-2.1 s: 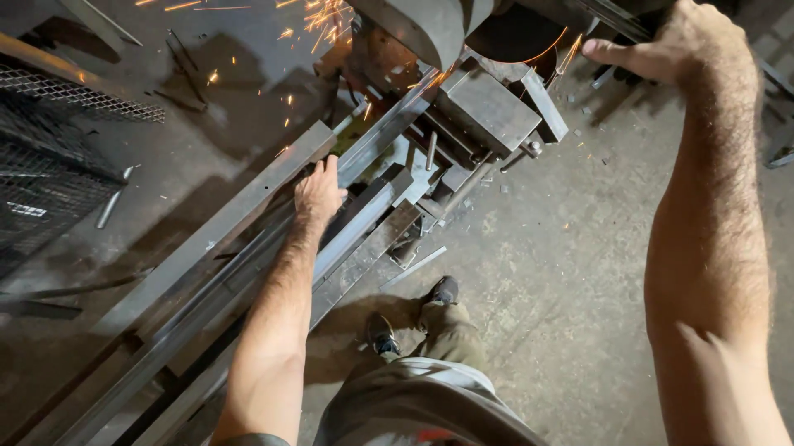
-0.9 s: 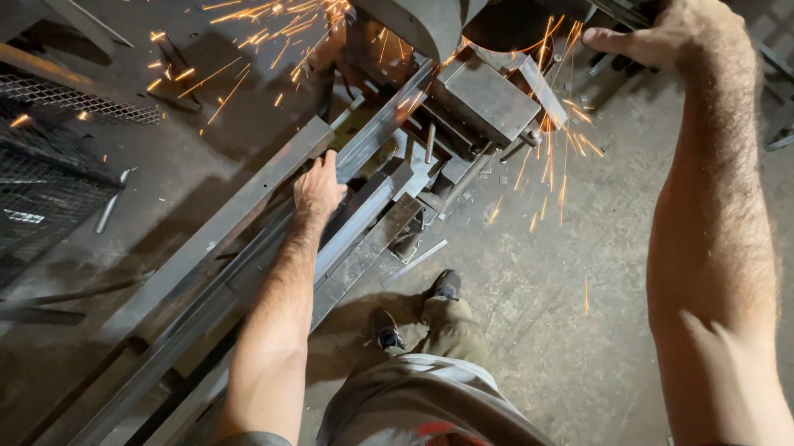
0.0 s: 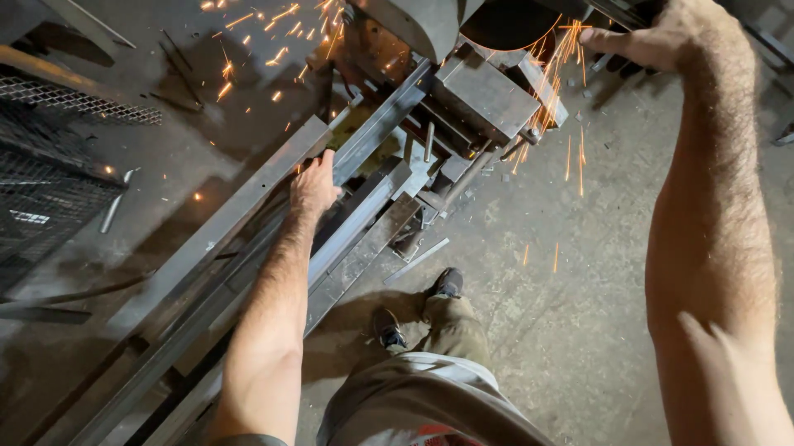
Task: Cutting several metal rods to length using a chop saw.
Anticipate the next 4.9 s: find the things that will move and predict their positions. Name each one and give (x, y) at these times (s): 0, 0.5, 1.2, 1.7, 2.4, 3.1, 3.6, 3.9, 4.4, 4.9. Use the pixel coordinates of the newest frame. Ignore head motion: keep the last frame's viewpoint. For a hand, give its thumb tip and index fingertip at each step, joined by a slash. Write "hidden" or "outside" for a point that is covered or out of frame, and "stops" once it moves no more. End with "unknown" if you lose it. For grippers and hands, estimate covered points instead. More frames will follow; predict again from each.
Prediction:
left hand: (339, 191)/(328, 160) (330, 195)/(327, 156) (320, 195)/(327, 155) (319, 191)/(325, 157) (321, 189)/(324, 157) stops
right hand: (590, 53)/(640, 9) (591, 53)/(647, 1) (590, 57)/outside (586, 65)/(637, 32) (584, 65)/(639, 35) (578, 69)/(639, 42) (580, 72)/(642, 55) (577, 79)/(623, 70) (577, 79)/(641, 51) (575, 82)/(633, 66)

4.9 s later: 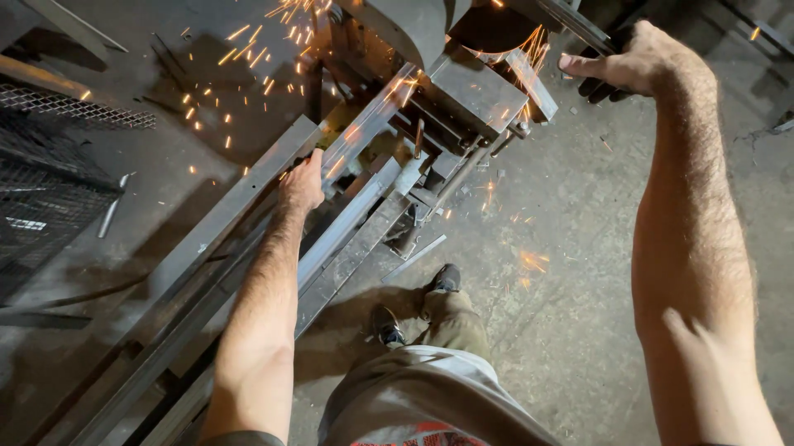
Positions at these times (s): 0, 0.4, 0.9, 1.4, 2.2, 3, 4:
left hand: (315, 187)/(317, 161) (314, 192)/(317, 160) (317, 191)/(316, 163) (314, 194)/(316, 160) (318, 198)/(302, 156) (314, 198)/(291, 180) (313, 196)/(292, 182)
right hand: (562, 73)/(621, 54) (563, 77)/(614, 59) (554, 81)/(599, 61) (553, 82)/(610, 63) (551, 88)/(582, 86) (544, 86)/(580, 77) (540, 93)/(587, 83)

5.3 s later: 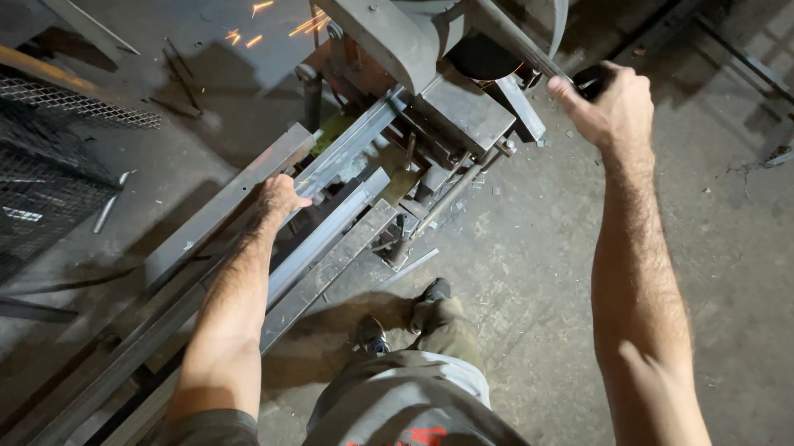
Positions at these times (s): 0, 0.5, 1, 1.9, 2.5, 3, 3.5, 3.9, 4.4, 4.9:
long steel angle bar: (233, 255) (232, 254) (233, 256) (230, 260) (237, 269) (243, 291) (211, 330) (250, 308) (260, 350) (309, 431)
chop saw head with handle: (468, 35) (469, 34) (467, 33) (462, 35) (464, 29) (445, 19) outside hidden hidden hidden
left hand: (310, 205)/(290, 189) (310, 201)/(291, 186) (310, 200)/(293, 189) (310, 200)/(296, 194) (315, 208)/(296, 194) (321, 231)/(289, 212) (171, 368)/(127, 352) outside outside unknown
right hand: (547, 99)/(609, 83) (547, 97)/(607, 93) (545, 97)/(605, 100) (546, 91)/(597, 101) (553, 113)/(593, 102) unknown

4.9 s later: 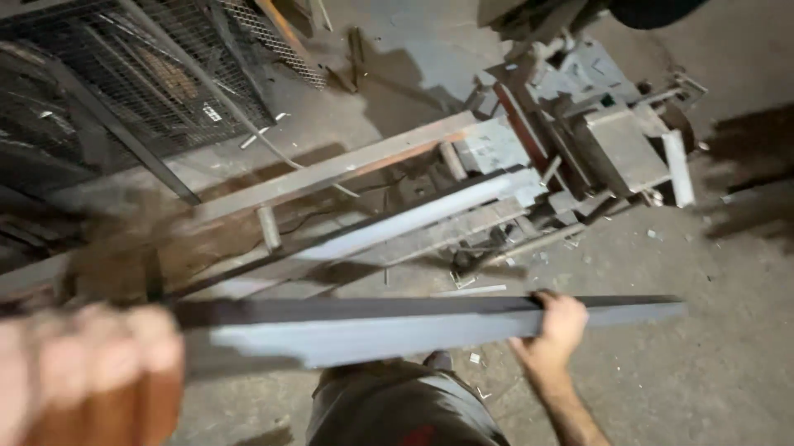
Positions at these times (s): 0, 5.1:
long steel angle bar: (360, 330) (424, 176)

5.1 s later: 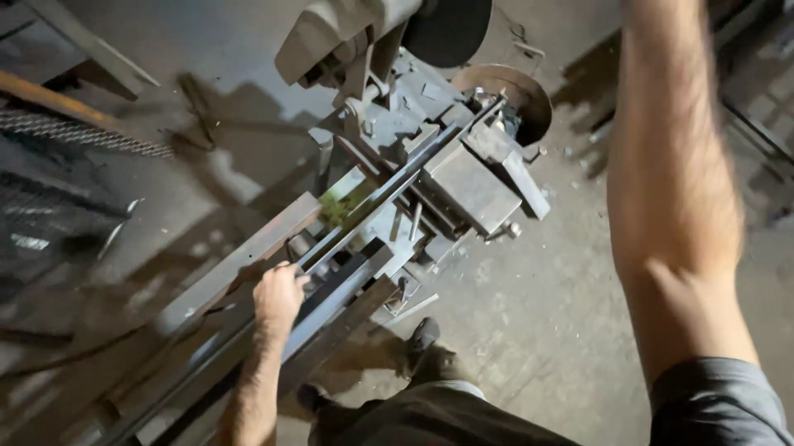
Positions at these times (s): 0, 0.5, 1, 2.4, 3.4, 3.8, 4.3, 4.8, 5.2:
long steel angle bar: (310, 258) (287, 268) (268, 279) (249, 301) (251, 291) (258, 276) stops
chop saw head with handle: hidden hidden hidden (457, 115) (463, 100) (473, 93) (475, 99) stops
left hand: (309, 276)/(299, 271) (303, 266)/(293, 262) (304, 260)/(295, 256) (311, 251)/(298, 242) stops

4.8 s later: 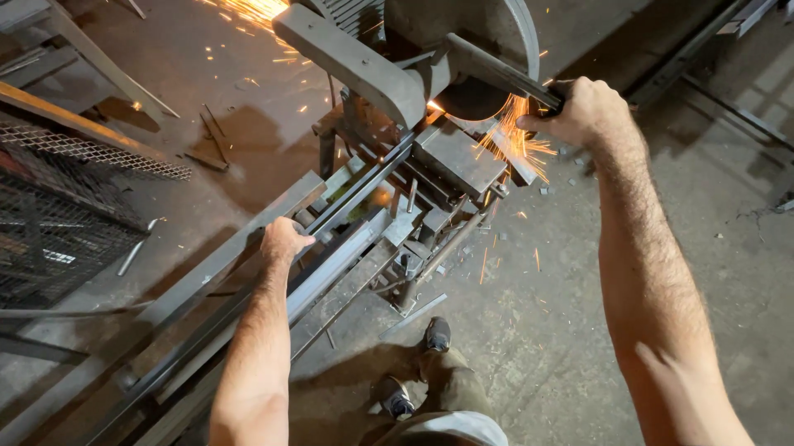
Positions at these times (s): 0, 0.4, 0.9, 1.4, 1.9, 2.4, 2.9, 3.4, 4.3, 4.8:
right hand: (522, 130)/(558, 108) (523, 131)/(553, 112) (522, 132)/(545, 105) (523, 131)/(548, 107) (528, 133)/(567, 107) (531, 135)/(568, 112) (528, 135)/(567, 110) (530, 140)/(576, 116) (527, 143)/(566, 125) (526, 146)/(560, 117)

